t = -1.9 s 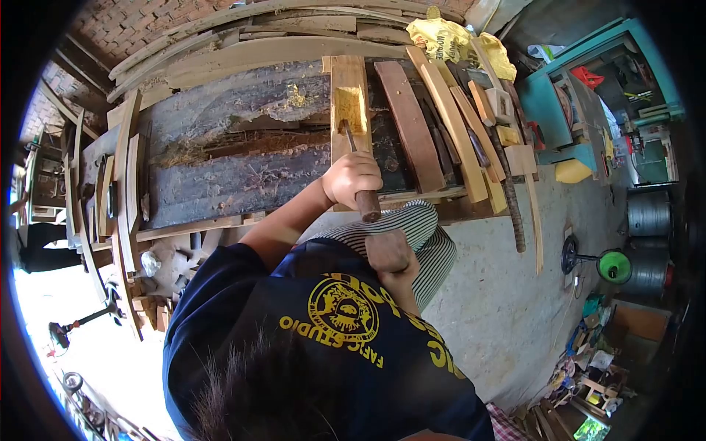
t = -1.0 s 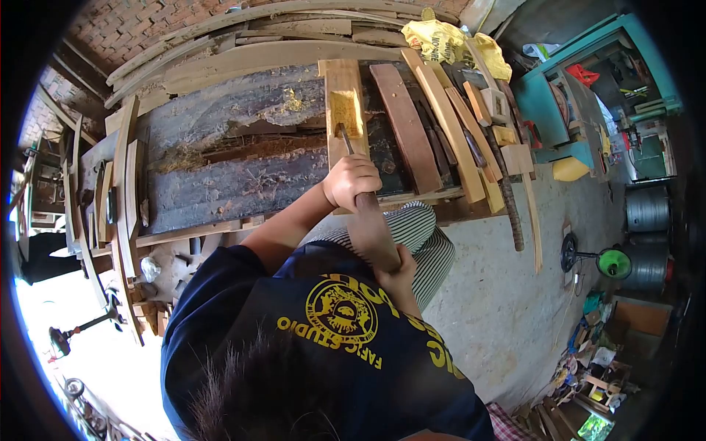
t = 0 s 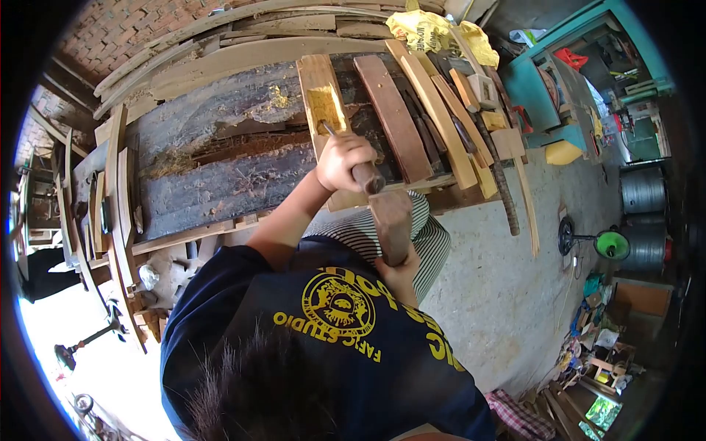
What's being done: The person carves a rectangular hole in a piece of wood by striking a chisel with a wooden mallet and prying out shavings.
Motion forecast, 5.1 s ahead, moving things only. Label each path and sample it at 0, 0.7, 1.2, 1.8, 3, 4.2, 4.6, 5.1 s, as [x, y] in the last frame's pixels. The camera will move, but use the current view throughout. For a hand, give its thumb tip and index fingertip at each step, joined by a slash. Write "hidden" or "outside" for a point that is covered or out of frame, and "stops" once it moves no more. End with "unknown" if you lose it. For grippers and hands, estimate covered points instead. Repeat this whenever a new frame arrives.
wooden-handled chisel: [352, 158] [350, 154] [349, 155] [339, 151] [339, 157] [336, 158] [333, 155] [281, 115]
wooden mallet: [393, 226] [390, 235] [384, 219] [383, 223] [359, 219] [359, 222] [356, 213] [378, 221]
left hand: [374, 177]/[372, 162] [368, 176]/[371, 158] [367, 178]/[370, 160] [360, 175]/[357, 156] [356, 180]/[355, 163] [354, 172]/[353, 164] [352, 169]/[351, 161] [305, 110]/[300, 108]
right hand: [378, 255]/[390, 239] [369, 255]/[382, 242] [373, 253]/[385, 238] [372, 258]/[378, 243] [371, 243]/[382, 230] [371, 243]/[382, 229] [367, 251]/[375, 238] [374, 257]/[382, 244]

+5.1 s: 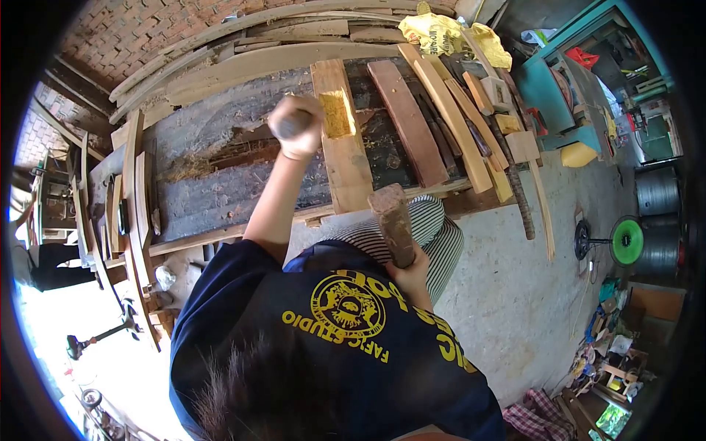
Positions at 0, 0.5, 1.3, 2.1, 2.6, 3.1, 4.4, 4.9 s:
wooden-handled chisel: [297, 121] [353, 159] [364, 163] [348, 156] stops
wooden mallet: [394, 225] [421, 233] [410, 234] [383, 216] [389, 235] [396, 243] [364, 223] [367, 214]
left hand: [320, 116]/[314, 114] [372, 184]/[374, 165] [383, 183]/[385, 170] [368, 183]/[369, 164] [373, 186]/[372, 166] [370, 187]/[372, 168] [367, 185]/[370, 170] [367, 180]/[369, 168]
right hand: [389, 261]/[397, 248] [392, 263]/[402, 247] [393, 266]/[401, 244] [382, 246]/[393, 240] [381, 252]/[392, 242] [382, 254]/[393, 244] [382, 248]/[395, 234] [380, 247]/[393, 233]

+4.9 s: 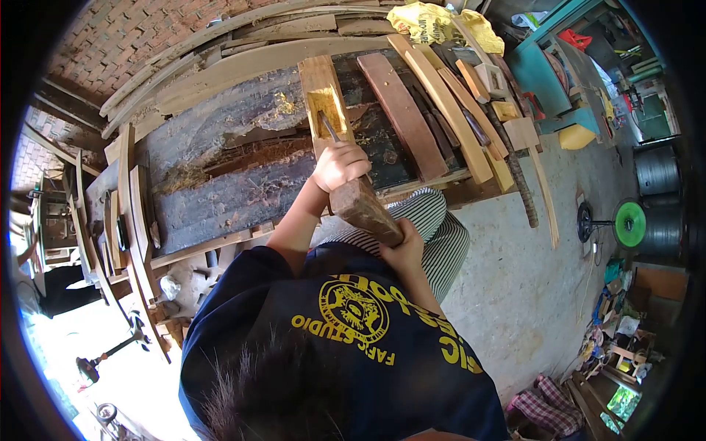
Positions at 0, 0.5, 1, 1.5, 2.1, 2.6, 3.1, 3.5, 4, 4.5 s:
wooden-handled chisel: [344, 161] [345, 161] [344, 158] [271, 103] [338, 156] [341, 158] [338, 160] stops
wooden mallet: [366, 213] [369, 250] [358, 207] [369, 205] [376, 215] [370, 231] [367, 214] [359, 214] [360, 210] [367, 215]
left hand: [364, 178]/[366, 166] [363, 177]/[364, 164] [364, 177]/[363, 164] [282, 94]/[276, 94] [359, 176]/[356, 161] [358, 184]/[359, 168] [351, 182]/[353, 170] [349, 185]/[350, 170] [350, 179]/[351, 167] [356, 176]/[355, 162]
right hand: [382, 245]/[394, 231] [380, 233]/[391, 220] [379, 232]/[389, 215] [386, 239]/[394, 227] [392, 243]/[399, 233] [393, 250]/[398, 235] [384, 248]/[392, 233] [379, 245]/[387, 229] [382, 246]/[392, 229] [384, 243]/[396, 227]

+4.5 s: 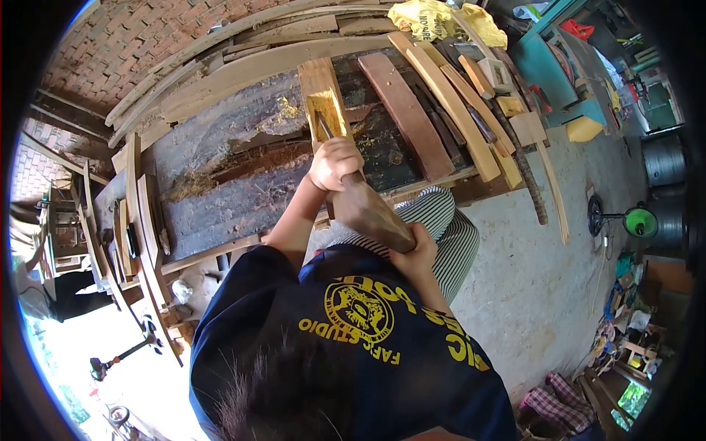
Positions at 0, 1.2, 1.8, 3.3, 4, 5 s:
wooden-handled chisel: [339, 161] [334, 159] [335, 156] [328, 155] [248, 107] [304, 101]
wooden mallet: [373, 217] [358, 207] [359, 228] [358, 232] [357, 214] [381, 191]
left hand: [361, 179]/[358, 165] [356, 163]/[354, 161] [356, 163]/[353, 160] [349, 164]/[347, 157] [261, 84]/[252, 86] [313, 105]/[304, 96]

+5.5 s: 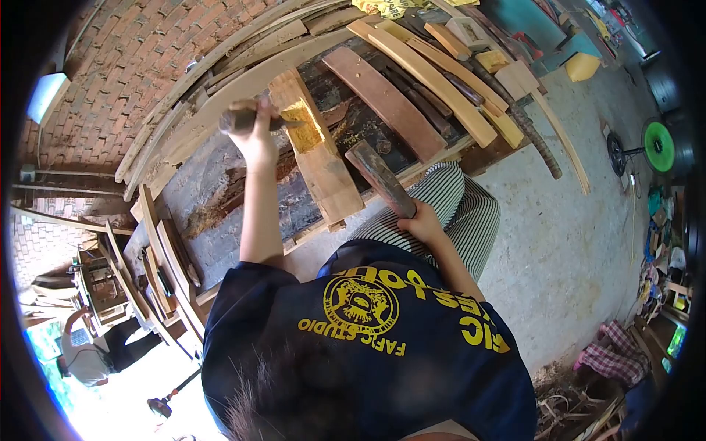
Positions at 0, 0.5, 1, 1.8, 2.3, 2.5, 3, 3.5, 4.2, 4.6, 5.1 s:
wooden-handled chisel: [259, 121] [325, 182] [317, 177] [328, 176] [328, 176] [329, 177] [332, 178] [329, 175] [331, 174] stops
wooden mallet: [381, 180] [398, 194] [387, 239] [371, 223] [366, 223] [378, 242] [363, 225] [360, 217] [347, 212] [342, 217] [357, 232]
left hand: [265, 103]/[256, 108] [355, 189]/[345, 188] [344, 171]/[334, 176] [355, 176]/[350, 181] [354, 183]/[348, 180] [353, 192]/[349, 183] [352, 194]/[354, 182] [353, 195]/[354, 181] [355, 192]/[352, 178] [356, 189]/[352, 177] [358, 176]/[353, 173]
right hand: [400, 223]/[402, 209] [405, 233]/[410, 214] [398, 243]/[408, 226] [399, 237]/[406, 222] [396, 238]/[402, 222] [395, 238]/[401, 221] [396, 239]/[401, 221] [391, 234]/[398, 216] [382, 229]/[387, 209] [381, 235]/[386, 216] [385, 233]/[392, 215]

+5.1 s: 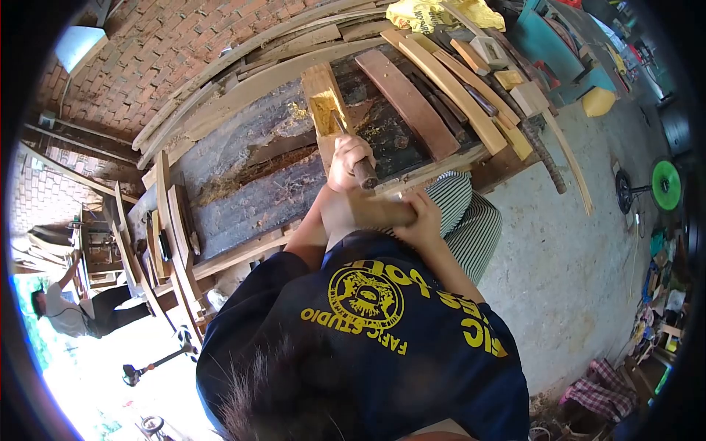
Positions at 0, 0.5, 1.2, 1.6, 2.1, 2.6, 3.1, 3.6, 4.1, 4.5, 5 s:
wooden-handled chisel: [353, 152] [350, 143] [347, 143] [332, 137] [274, 133] [308, 85] [318, 88] [317, 104] [314, 102] [317, 106] [303, 112]
wooden mallet: [367, 213] [367, 200] [370, 211] [378, 205] [395, 200] stops
left hand: [375, 161]/[371, 157] [371, 143]/[367, 142] [365, 139]/[361, 137] [344, 124]/[338, 126] [255, 113]/[254, 125] [328, 88]/[309, 73] [331, 104]/[333, 76] [333, 106]/[332, 89] [331, 106]/[332, 89] [332, 112]/[332, 97] [331, 113]/[334, 100]
right hand: [394, 217]/[403, 201] [398, 219]/[408, 201] [392, 214]/[404, 193] [405, 226]/[414, 214] [416, 225]/[423, 216] stops

